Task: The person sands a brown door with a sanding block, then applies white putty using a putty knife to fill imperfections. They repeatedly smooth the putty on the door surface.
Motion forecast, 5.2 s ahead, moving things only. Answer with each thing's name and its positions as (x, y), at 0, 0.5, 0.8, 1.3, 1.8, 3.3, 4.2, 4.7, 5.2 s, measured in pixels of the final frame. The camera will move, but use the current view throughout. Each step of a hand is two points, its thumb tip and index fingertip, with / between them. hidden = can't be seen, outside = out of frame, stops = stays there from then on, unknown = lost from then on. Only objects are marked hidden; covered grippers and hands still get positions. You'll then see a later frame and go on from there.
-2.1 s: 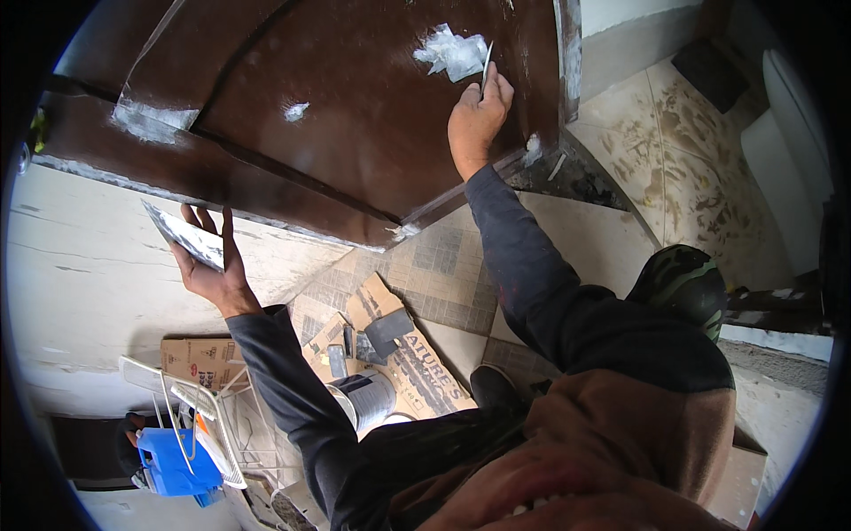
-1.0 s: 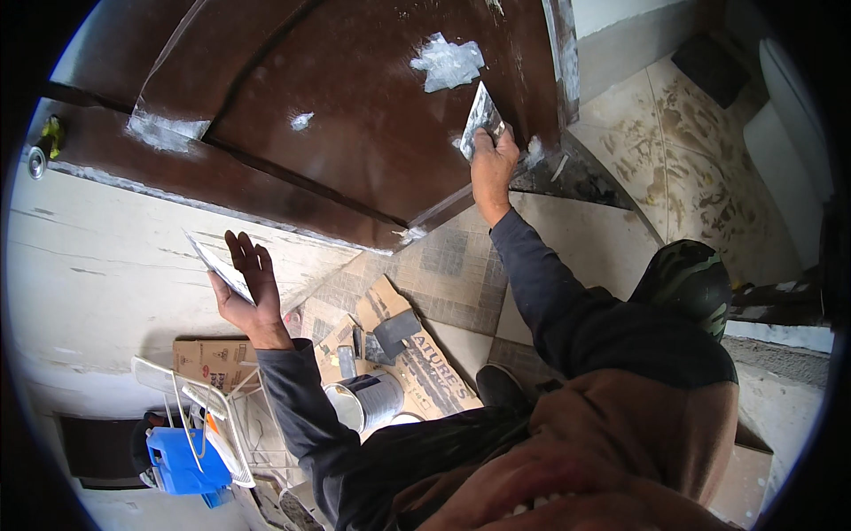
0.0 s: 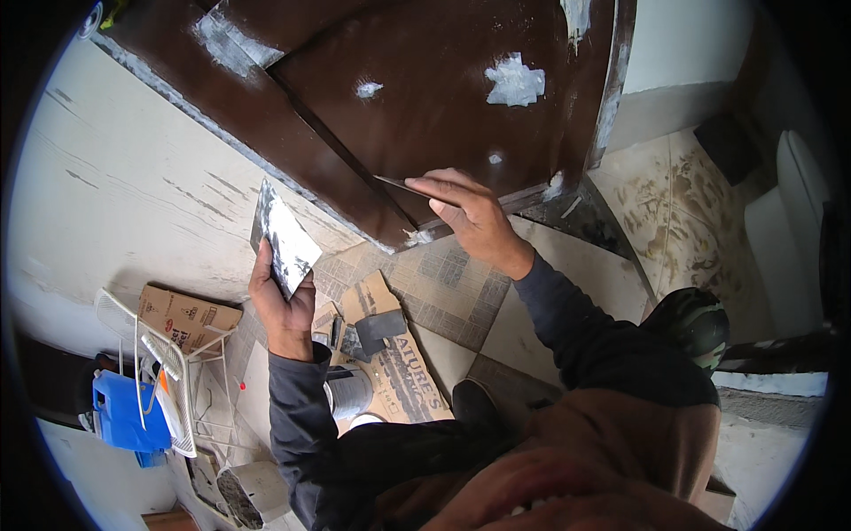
metal putty blade: (285, 239) (272, 354) (258, 415) (216, 471) (253, 451) (271, 459) (286, 465) (274, 477) (304, 437)
metal putty blade: (406, 187) (383, 319) (271, 386) (254, 442) (251, 437) (274, 458) (291, 435) (305, 435) (304, 426)
left hand: (264, 241)/(276, 228) (255, 364)/(259, 348) (246, 426)/(248, 417) (213, 479)/(220, 478) (249, 458)/(256, 457) (267, 471)/(269, 464) (293, 470)/(291, 470) (280, 484)/(280, 482) (310, 447)/(321, 448)
right hand: (432, 207)/(409, 184) (395, 318)/(380, 317) (289, 378)/(274, 382) (258, 434)/(250, 441) (260, 436)/(249, 435) (279, 453)/(271, 450) (294, 436)/(288, 430) (293, 427)/(299, 424) (305, 426)/(304, 415)

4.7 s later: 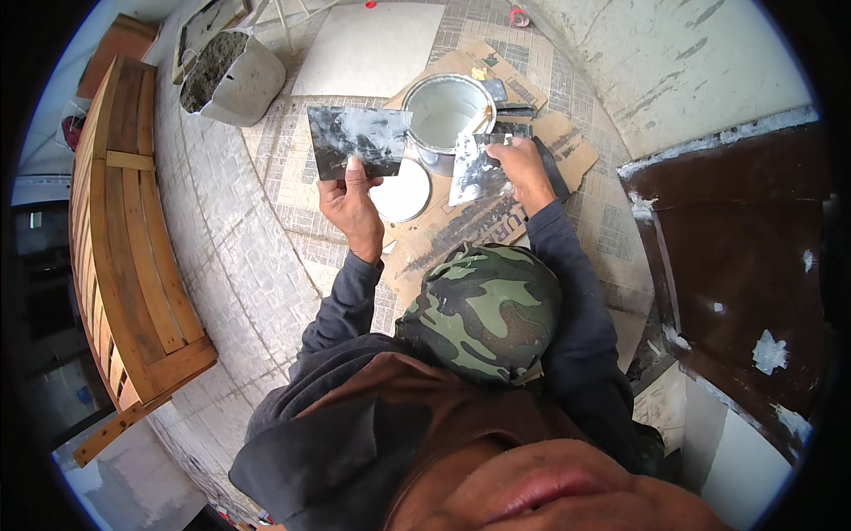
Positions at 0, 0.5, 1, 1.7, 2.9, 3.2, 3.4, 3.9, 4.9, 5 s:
metal putty blade: (358, 141) (482, 175) (561, 185) (600, 190) (560, 216) (503, 120) (490, 93) (476, 99) (556, 70) (556, 70)
metal putty blade: (479, 169) (512, 176) (578, 188) (614, 196) (569, 215) (528, 119) (510, 97) (498, 100) (557, 72) (557, 72)
round metal can lid: (400, 190) (400, 190) (400, 190) (400, 190) (461, 104) (451, 100) (453, 98) (451, 92) (541, 56) (541, 56)
flattened printed cardboard sheet: (443, 207) (443, 207) (443, 207) (443, 207) (443, 207) (443, 207) (443, 207) (443, 207) (505, 140) (506, 123)
left hand: (350, 163)/(350, 157) (471, 195)/(471, 210) (473, 128)/(471, 111) (376, 107)/(375, 113) (464, 151)/(475, 145) (449, 129)/(443, 112) (426, 90)/(417, 96) (414, 95)/(408, 109) (508, 219)/(511, 203) (497, 205)/(501, 188)
right hand: (490, 145)/(493, 150) (524, 185)/(533, 171) (589, 205)/(602, 195) (626, 214)/(632, 209) (582, 216)/(581, 209) (559, 128)/(563, 127) (532, 107)/(535, 108) (519, 106)/(524, 104) (532, 198)/(532, 194) (529, 179)/(527, 174)

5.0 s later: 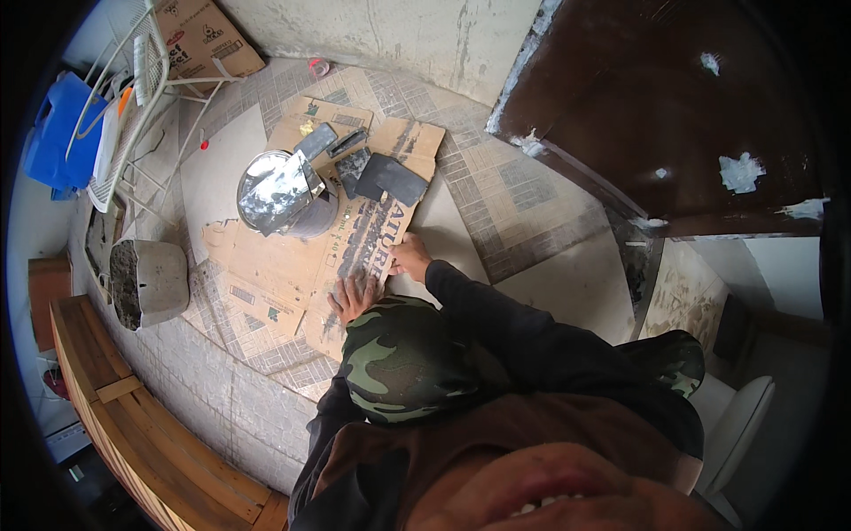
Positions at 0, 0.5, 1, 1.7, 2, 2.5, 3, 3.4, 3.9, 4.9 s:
flattened printed cardboard sheet: (323, 232) (276, 201) (272, 206) (272, 206) hidden hidden hidden hidden hidden hidden
dark gray folded sandpaper: (392, 181) (392, 181) (330, 145) (693, 156) (817, 195) hidden hidden hidden hidden hidden
left hand: (377, 290)/(369, 276) (324, 251)/(316, 241) (353, 151)/(327, 163) (817, 237)/(810, 242) unknown
right hand: (386, 247)/(385, 240) (456, 246)/(448, 235) (579, 280)/(569, 251) (808, 281)/(812, 243) unknown

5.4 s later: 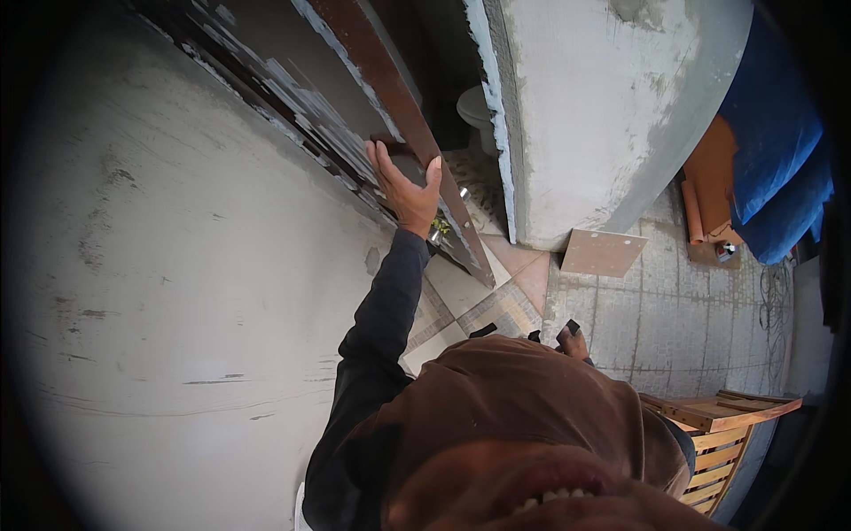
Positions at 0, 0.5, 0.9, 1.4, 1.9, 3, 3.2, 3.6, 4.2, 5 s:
dark gray folded sandpaper: (572, 329) (564, 331) (397, 184) (237, 121) (124, 29) outside outside hidden hidden hidden
brown door with putty patches: (366, 119) (315, 92) (238, 57) (313, 20) (313, 20) (313, 20) (313, 20) (313, 20) (313, 20) (313, 3)
left hand: (440, 163)/(379, 145) (436, 110)/(390, 85) (355, 99)/(328, 74) (206, 126)/(250, 94) unknown
right hand: (563, 329)/(563, 335) (559, 329)/(564, 338) (397, 193)/(406, 195) (241, 114)/(254, 111) (277, 57)/(309, 32) (265, 47)/(293, 33) (265, 51)/(289, 38) (256, 52)/(278, 40) (264, 37)/(285, 26) (309, 15)/(345, 0)

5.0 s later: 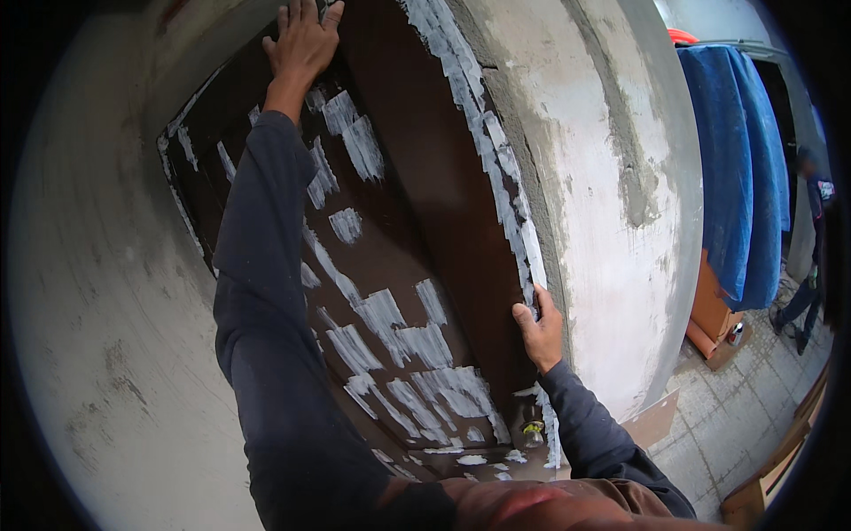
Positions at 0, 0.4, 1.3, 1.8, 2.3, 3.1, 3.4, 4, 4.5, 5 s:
dark gray folded sandpaper: (316, 11) outside outside (374, 5) (361, 32) (364, 21) (372, 15) (387, 49) (381, 45) (389, 45)
brown door with putty patches: (379, 272) (384, 274) (385, 276) (383, 277) (391, 279) (392, 275) (391, 275) (405, 280) (408, 272) (416, 279)
left hand: (349, 14)/outside outside outside (390, 8)/outside (395, 41)/(365, 12) (393, 42)/(355, 12) (405, 30)/(362, 1) (408, 48)/(375, 16) (402, 50)/(371, 15) (413, 46)/(377, 14)
right hand: (513, 309)/(531, 290) (551, 302)/(564, 281) (554, 304)/(566, 284) (547, 304)/(560, 284) (553, 304)/(565, 287) (544, 301)/(557, 285) (547, 303)/(559, 285) (557, 304)/(568, 288) stops

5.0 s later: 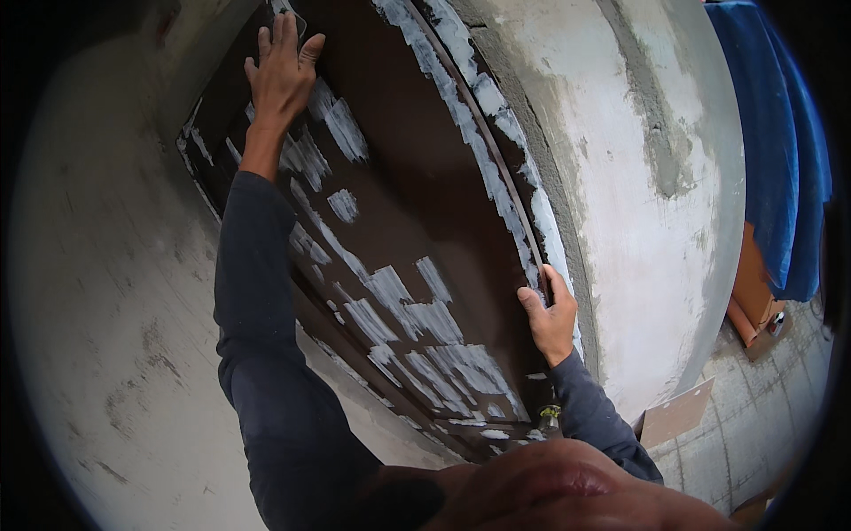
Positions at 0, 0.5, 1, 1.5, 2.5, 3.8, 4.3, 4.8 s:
dark gray folded sandpaper: (294, 29) (285, 34) (276, 39) (291, 21) (368, 254) hidden hidden hidden
brown door with putty patches: (383, 252) (364, 272) (373, 266) (390, 248) (331, 279) (319, 261) (346, 288) (362, 246)
right hand: (519, 288)/(542, 267) (509, 302)/(534, 278) (516, 299)/(540, 278) (529, 286)/(552, 263) (474, 315)/(526, 243) (209, 133)/(192, 123) unknown

